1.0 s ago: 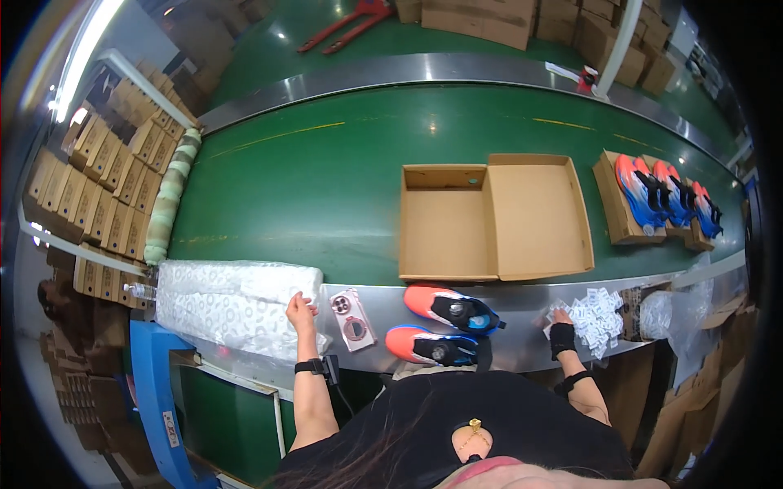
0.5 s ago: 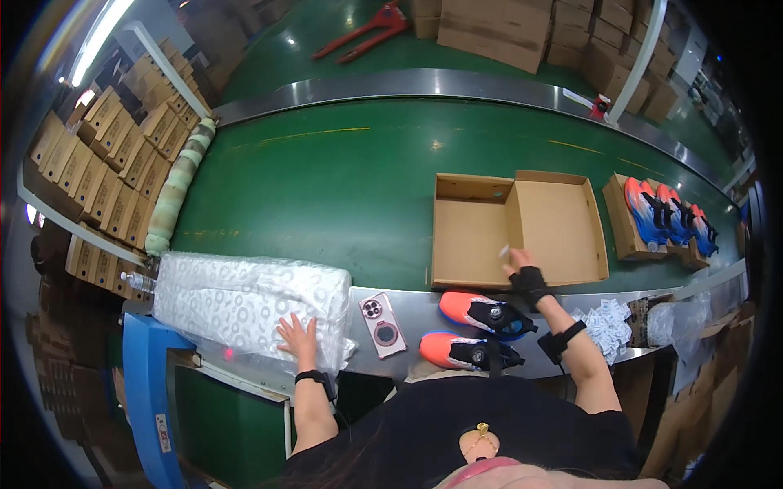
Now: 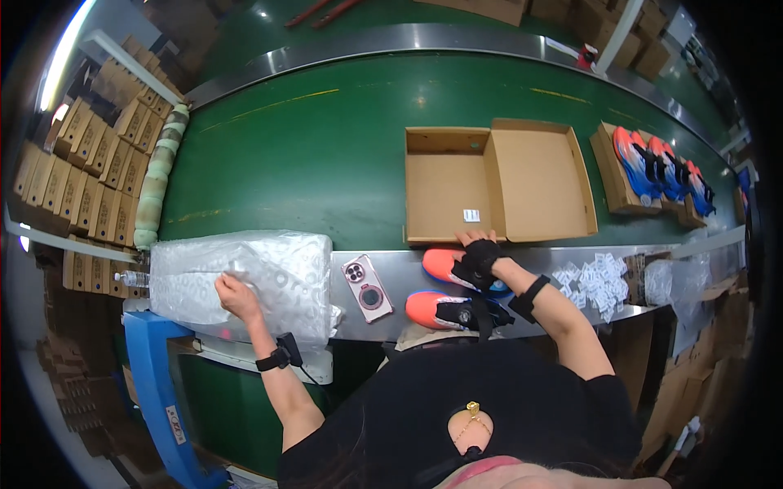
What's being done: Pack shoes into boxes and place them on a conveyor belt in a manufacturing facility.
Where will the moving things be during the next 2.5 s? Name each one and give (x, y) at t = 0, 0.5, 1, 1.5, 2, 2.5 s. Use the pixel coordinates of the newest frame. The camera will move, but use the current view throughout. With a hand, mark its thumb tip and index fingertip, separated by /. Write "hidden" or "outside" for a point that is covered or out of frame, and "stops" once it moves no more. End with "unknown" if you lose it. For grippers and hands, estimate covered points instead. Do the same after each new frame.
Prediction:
white patterned tissue paper sheet: (242, 281) (413, 192) (506, 187) (521, 176) (511, 179) (500, 182)
coral, blue and black sneaker: (455, 313) (455, 313) (455, 313) (451, 313) (454, 316) (516, 295)
left hand: (230, 273)/(235, 275) (491, 181)/(477, 157) (384, 214)/(357, 214) (409, 211)/(413, 215) (394, 203)/(404, 215) (391, 213)/(390, 211)
right hand: (457, 259)/(461, 235) (511, 182)/(508, 181) (616, 215)/(621, 222) (484, 320)/(485, 314) (503, 320)/(498, 314) (564, 303)/(566, 298)

